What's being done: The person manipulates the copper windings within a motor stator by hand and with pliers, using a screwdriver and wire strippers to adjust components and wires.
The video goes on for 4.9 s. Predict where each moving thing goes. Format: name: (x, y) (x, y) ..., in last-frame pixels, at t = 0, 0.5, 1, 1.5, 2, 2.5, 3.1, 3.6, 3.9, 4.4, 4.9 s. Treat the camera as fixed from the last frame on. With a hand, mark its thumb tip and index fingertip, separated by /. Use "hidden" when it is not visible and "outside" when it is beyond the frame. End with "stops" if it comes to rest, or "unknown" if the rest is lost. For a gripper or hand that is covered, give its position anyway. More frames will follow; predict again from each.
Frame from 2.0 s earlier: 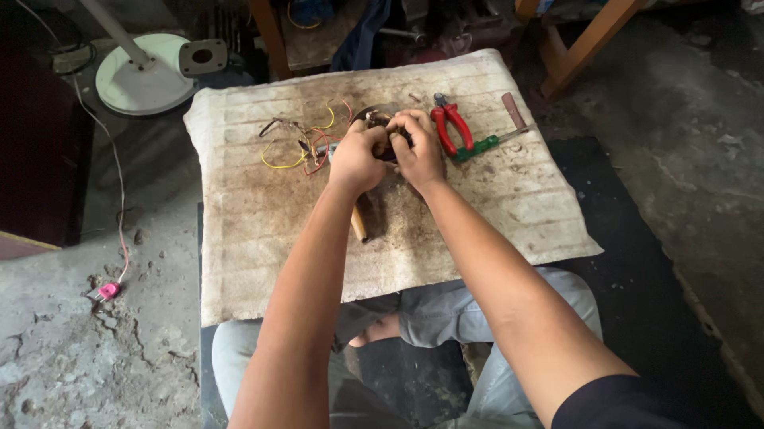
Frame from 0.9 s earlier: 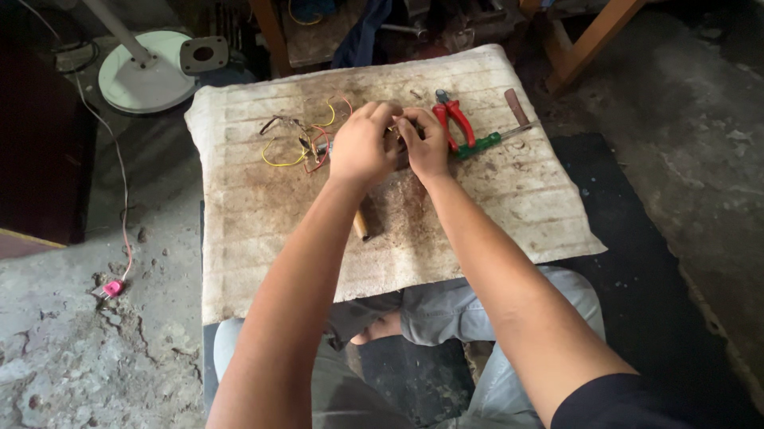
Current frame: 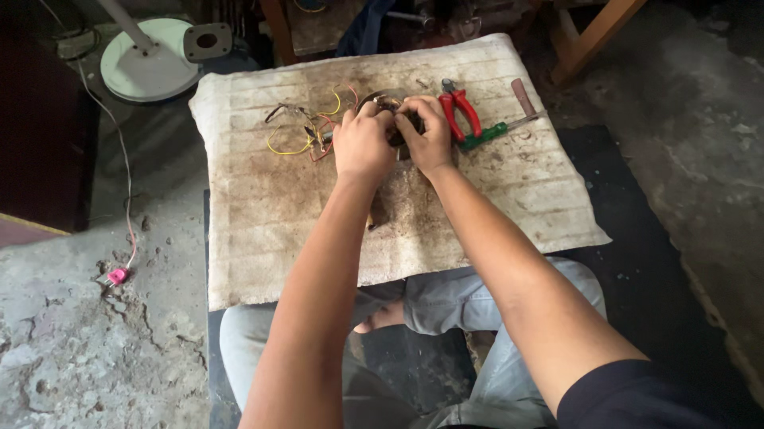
right hand: (397, 118)/(403, 112) (414, 108)/(412, 105) (409, 116)/(412, 109) (403, 120)/(411, 107) stops

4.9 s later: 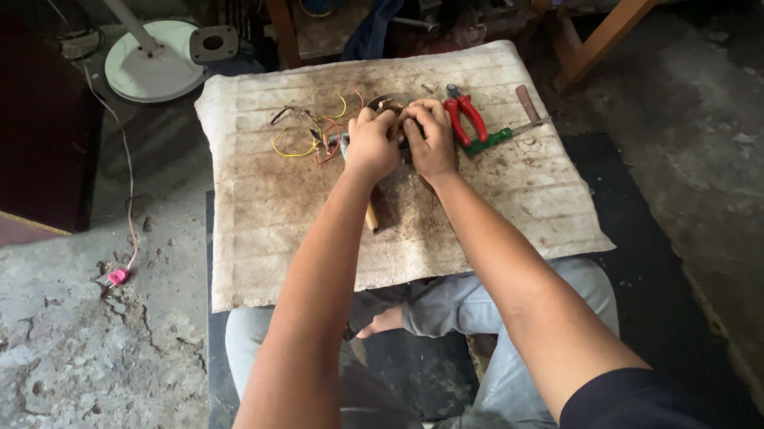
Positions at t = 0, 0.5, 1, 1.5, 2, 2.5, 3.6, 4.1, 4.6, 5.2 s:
left hand: (396, 133)/(397, 126) (393, 136)/(390, 128) (392, 141)/(395, 126) (395, 138)/(390, 132) (387, 138)/(390, 131) (391, 137)/(390, 131) (397, 136)/(388, 134) (374, 123)/(361, 115) (395, 132)/(395, 128) (400, 131)/(396, 113)
right hand: (406, 122)/(404, 117) (403, 128)/(402, 124) (400, 137)/(409, 130) (424, 134)/(442, 131) (402, 135)/(402, 127) (401, 135)/(403, 128) (406, 119)/(407, 113) stops

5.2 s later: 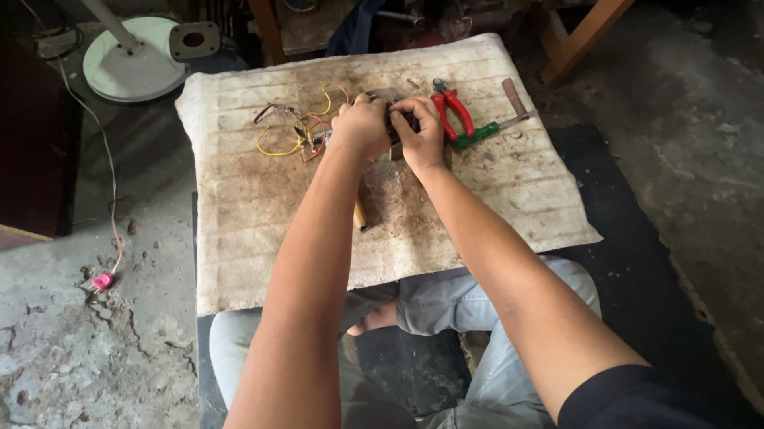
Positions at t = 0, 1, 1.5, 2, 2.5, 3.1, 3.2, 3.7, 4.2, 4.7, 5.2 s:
red-handled cutting pliers: (448, 105) (448, 105) (448, 105) (448, 105) (448, 105) (443, 102) (441, 103) (437, 97) (436, 121) (425, 139) (429, 143)
left hand: (387, 128)/(382, 110) (382, 137)/(388, 118) (386, 134)/(383, 121) (386, 151)/(379, 131) (388, 149)/(383, 132) (389, 153)/(387, 130) (390, 152)/(385, 129) stops
right hand: (393, 115)/(395, 111) (394, 115)/(396, 110) (395, 113)/(394, 111) (394, 115)/(395, 112) (393, 115)/(395, 111) (448, 123)/(463, 105) (453, 107)/(463, 105) (453, 85)/(449, 75) (439, 111)/(439, 98) (430, 130)/(431, 123) (429, 157)/(431, 153)

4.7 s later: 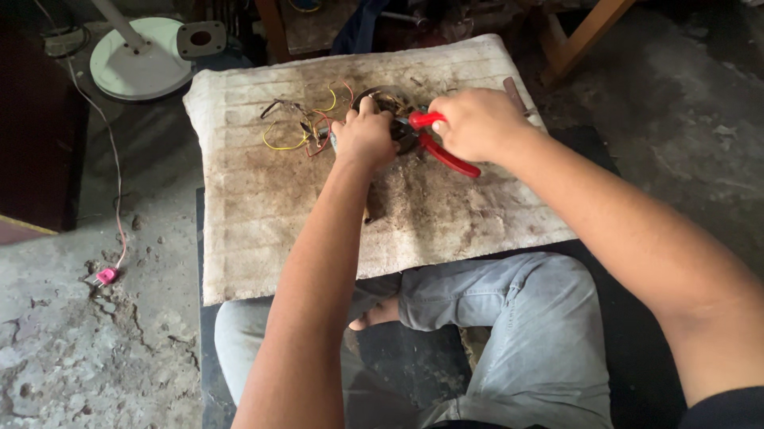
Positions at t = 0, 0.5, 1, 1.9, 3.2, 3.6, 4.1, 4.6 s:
right hand: (438, 126)/(439, 119) (436, 153)/(438, 149) (455, 159)/(434, 157) (432, 166)/(443, 167) (464, 144)/(455, 139) (462, 152)/(456, 144) (461, 138)/(460, 126) (437, 156)/(465, 132)

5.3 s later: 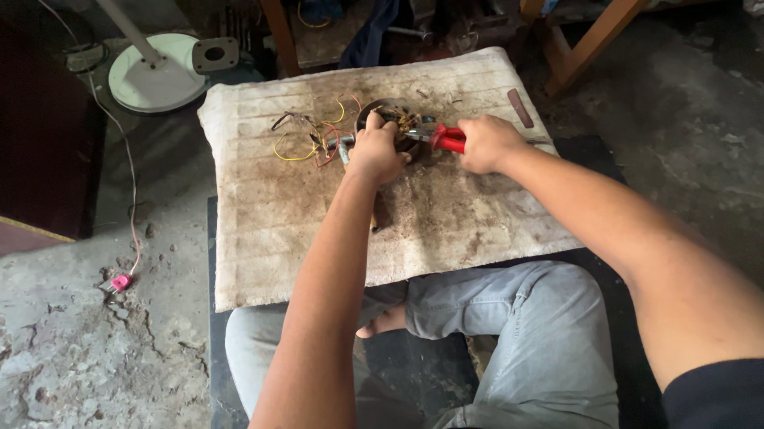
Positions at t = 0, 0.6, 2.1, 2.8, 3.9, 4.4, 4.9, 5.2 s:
red-handled cutting pliers: (445, 138) (447, 140) (440, 142) (441, 141) (472, 133) stops
left hand: (408, 162)/(399, 132) (407, 160)/(397, 137) (407, 162)/(397, 136) (407, 163)/(396, 133) (408, 163)/(398, 136) (417, 134)/(401, 138) (408, 142)/(399, 139) (411, 134)/(398, 139)
right hand: (470, 157)/(467, 143) (465, 158)/(461, 134) (434, 173)/(461, 150) (445, 167)/(460, 145) (427, 134)/(416, 115) stops

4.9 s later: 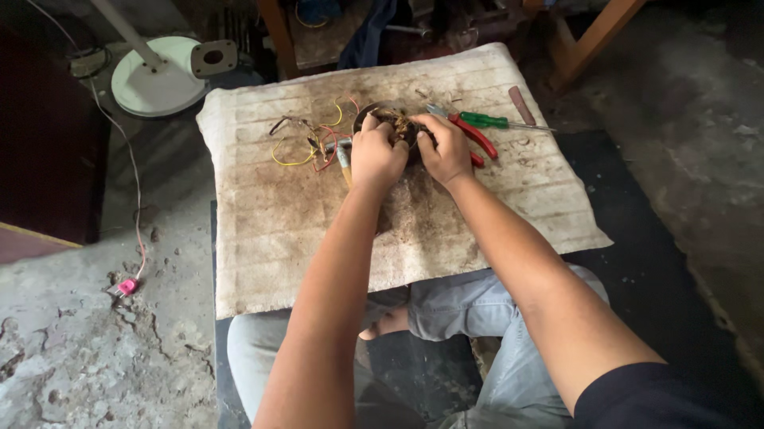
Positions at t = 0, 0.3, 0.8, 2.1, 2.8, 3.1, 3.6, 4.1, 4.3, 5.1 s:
left hand: (403, 143)/(394, 141) (407, 135)/(393, 141) (408, 135)/(396, 139) (412, 137)/(394, 138) (408, 136)/(394, 136) (408, 135)/(392, 140) (412, 126)/(393, 140) (406, 132)/(391, 141) stops

